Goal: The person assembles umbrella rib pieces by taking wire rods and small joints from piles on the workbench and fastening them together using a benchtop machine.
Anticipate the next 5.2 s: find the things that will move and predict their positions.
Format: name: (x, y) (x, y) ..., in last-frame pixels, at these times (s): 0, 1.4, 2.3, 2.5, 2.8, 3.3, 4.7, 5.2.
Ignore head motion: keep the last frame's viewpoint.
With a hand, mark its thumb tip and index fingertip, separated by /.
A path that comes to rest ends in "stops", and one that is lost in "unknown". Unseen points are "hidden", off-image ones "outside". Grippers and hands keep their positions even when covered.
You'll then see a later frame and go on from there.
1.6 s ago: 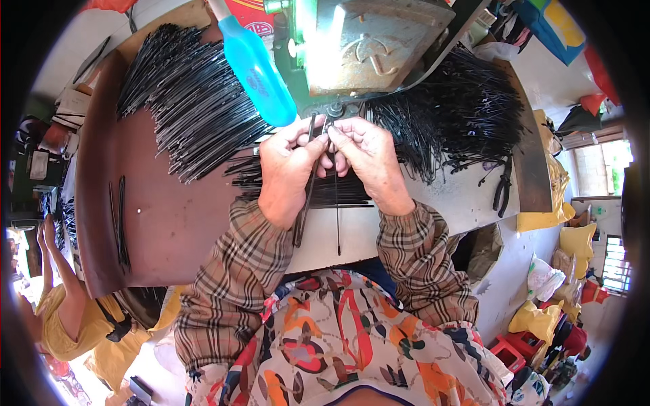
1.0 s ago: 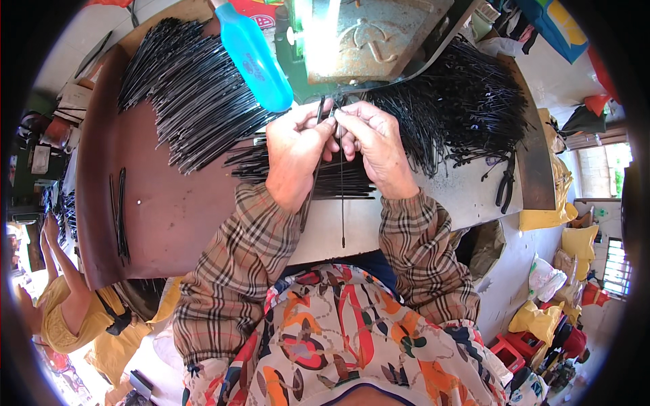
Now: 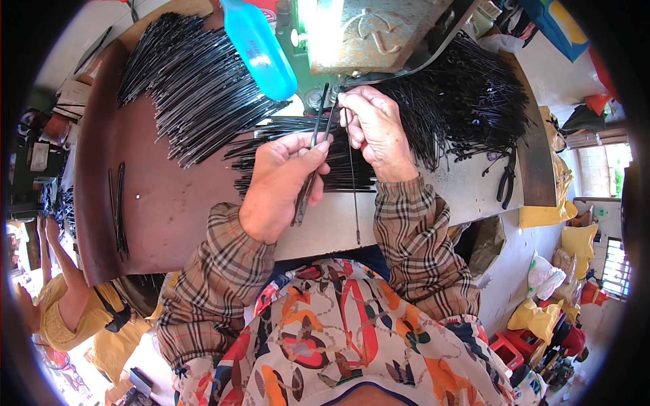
folded black umbrella rib assembly: (312, 160) (312, 144) (322, 147) (314, 147) (197, 164) (121, 213) stops
long thin black rod with joint: (353, 175) (328, 166) (344, 167) (325, 169) hidden hidden hidden hidden
thin hooked wire: hidden hidden hidden hidden hidden hidden (391, 192) (367, 172)
short black rib strut: hidden hidden hidden hidden hidden hidden (284, 199) (296, 195)
left hand: (325, 147)/(332, 146) (325, 134)/(329, 138) (334, 129)/(342, 136) (328, 131)/(336, 134) (205, 175)/(207, 164) (153, 196)/(145, 188) (273, 204)/(275, 195) (289, 201)/(292, 189)
right hand: (344, 95)/(342, 106) (335, 96)/(332, 96) (340, 95)/(338, 97) (334, 98)/(331, 100) (369, 138)/(365, 134) (428, 134)/(432, 128) (404, 164)/(403, 166) (367, 174)/(366, 174)

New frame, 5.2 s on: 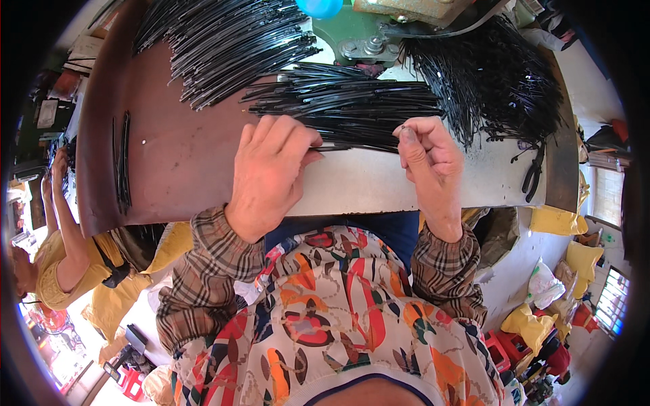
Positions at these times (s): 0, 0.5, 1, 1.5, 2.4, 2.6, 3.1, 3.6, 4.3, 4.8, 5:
thin hooked wire: (399, 133) (344, 161) (338, 156) (354, 85) (361, 71) (364, 70) (380, 50) (382, 53) (379, 63) hidden hidden
short black rib strut: (317, 149) (308, 161) (304, 156) (319, 78) (331, 76) (334, 77) (353, 56) (355, 51) (350, 59) (334, 91) (282, 68)
short black rib strut: hidden (341, 156) (344, 162) hidden hidden hidden hidden hidden hidden (385, 95) (385, 93)
left hand: (307, 155)/(313, 141) (282, 177)/(267, 157) (294, 172)/(292, 165) (323, 84)/(329, 81) (336, 79)/(339, 73) (336, 79)/(340, 70) (349, 54)/(355, 44) (346, 52)/(357, 42) (360, 55)/(360, 58) (354, 84)/(349, 87) (289, 64)/(285, 58)
right hand: (400, 135)/(397, 136) (342, 176)/(347, 163) (329, 163)/(334, 153) (364, 94)/(356, 91) (368, 81)/(364, 71) (369, 78)/(365, 72) (382, 56)/(375, 55) (388, 59)/(382, 57) (389, 83)/(385, 68) (400, 81)/(396, 83) (399, 79)/(397, 81)

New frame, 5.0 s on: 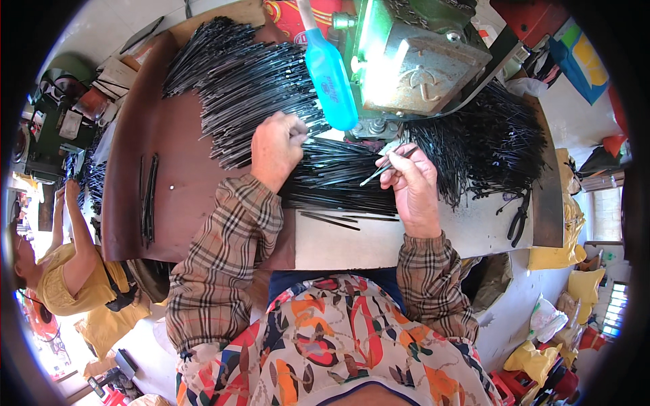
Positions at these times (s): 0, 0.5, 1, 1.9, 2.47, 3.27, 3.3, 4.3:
long black channel rib: hidden (284, 142) (283, 140) (327, 145) (341, 144) (348, 139) (348, 137) (337, 148)
left hand: (308, 135)/(304, 130) (302, 139)/(301, 134) (294, 139)/(293, 134) (340, 138)/(345, 128) (352, 144)/(356, 134) (354, 139)/(362, 129) (353, 138)/(363, 128) (328, 157)/(332, 144)
right hand: (397, 154)/(396, 156) (397, 153)/(392, 157) (389, 161)/(382, 159) (376, 147)/(365, 146) (379, 149)/(370, 149) (384, 139)/(375, 141) (385, 139)/(375, 141) (387, 141)/(380, 147)

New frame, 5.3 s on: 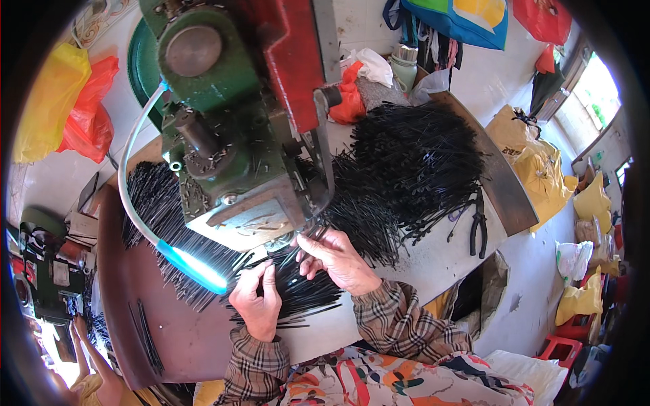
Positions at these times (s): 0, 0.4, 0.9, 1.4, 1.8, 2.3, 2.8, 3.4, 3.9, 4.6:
short black rib strut: (312, 247) (309, 247) (307, 249) (307, 247) (306, 246) (306, 247) (317, 239) (323, 230) (321, 230) (317, 214)
long black channel rib: (266, 262) (263, 263) (263, 262) (262, 262) (263, 261) (264, 261) (271, 262) (278, 254) (279, 253) (277, 235)
left hand: (270, 268)/(267, 262) (267, 268)/(264, 263) (265, 267)/(264, 261) (264, 267)/(262, 262) (266, 267)/(263, 263) (267, 266)/(266, 262) (276, 271)/(274, 263) (274, 259)/(277, 261) (276, 257)/(280, 255) (273, 231)/(276, 230)
right hand: (303, 238)/(294, 246) (302, 241)/(293, 248) (301, 240)/(293, 249) (299, 240)/(291, 249) (299, 241)/(290, 248) (299, 240)/(293, 247) (309, 232)/(300, 236) (314, 226)/(313, 228) (313, 225)/(313, 226) (316, 208)/(313, 208)

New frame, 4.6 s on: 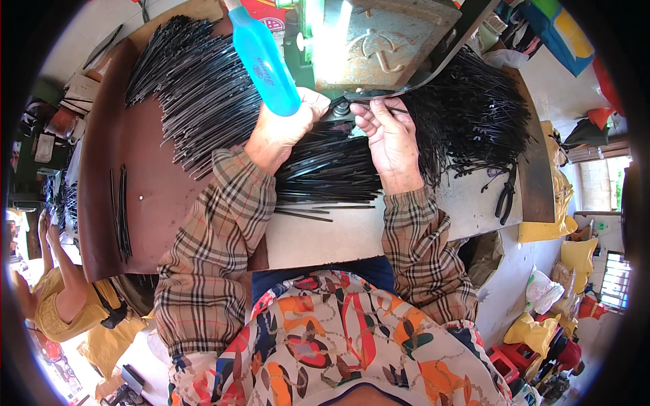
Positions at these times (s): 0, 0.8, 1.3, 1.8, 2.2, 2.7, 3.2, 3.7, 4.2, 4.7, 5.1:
long black channel rib: (327, 110) (332, 101) (315, 200) (313, 199) (321, 182) (309, 181) (313, 183) (322, 166) (319, 166) (316, 169) (313, 168)
long thin black rod with joint: hidden hidden hidden (474, 173) (395, 194) (343, 196) (344, 199) (349, 183) (358, 188) (360, 188) (354, 185)
left hand: (326, 103)/(326, 104) (322, 92)/(320, 104) (268, 188)/(267, 183) (299, 167)/(308, 165) (332, 148)/(330, 123) (329, 151)/(329, 122) (335, 149)/(337, 123) (346, 128)/(350, 103) (340, 133)/(345, 106) (338, 140)/(345, 126) (326, 163)/(328, 158)
right hand: (379, 99)/(374, 98) (379, 97)/(376, 98) (430, 204)/(426, 185) (478, 188)/(475, 174) (366, 136)/(365, 132) (336, 132)/(331, 133) (340, 129)/(334, 133) (350, 109)/(343, 114) stops

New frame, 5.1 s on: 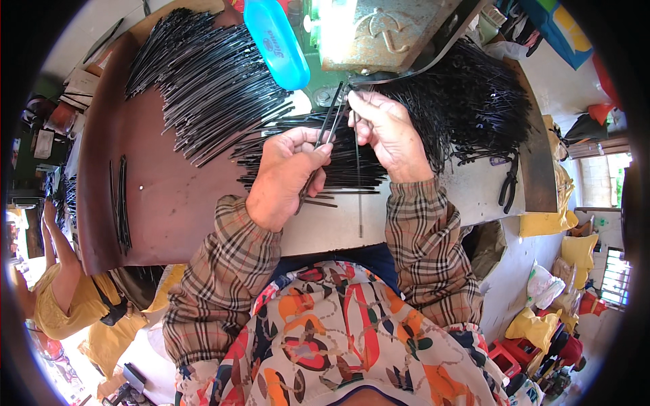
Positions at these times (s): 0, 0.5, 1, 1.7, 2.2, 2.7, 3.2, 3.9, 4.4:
long black channel rib: (317, 152) (323, 140) (329, 144) (304, 161) (144, 189) stops
long thin black rod with joint: (359, 171) (339, 163) (347, 164) (300, 181) (146, 203) stops
short black rib strut: (315, 202) (315, 202) (315, 202) (315, 202) (315, 202) (324, 199) (320, 179) (307, 172) (364, 142)
short black rib strut: (315, 196) (315, 196) (315, 196) (315, 196) (315, 196) (349, 199) hidden hidden hidden
thin hooked wire: hidden hidden hidden hidden hidden hidden hidden (443, 138) (400, 120)
left hand: (330, 148)/(332, 144) (334, 138)/(340, 132) (342, 133)/(350, 131) (312, 141)/(318, 141) (198, 185)/(190, 175) (310, 211)/(339, 188) (319, 184)/(330, 175) (311, 176)/(317, 169) (364, 144)/(369, 143)
right hand: (352, 96)/(347, 102) (345, 96)/(342, 99) (348, 93)/(347, 96) (334, 106)/(327, 109) (328, 207)/(335, 202) (347, 203)/(354, 197) (426, 136)/(432, 133) (441, 137)/(450, 123) (399, 128)/(404, 116)

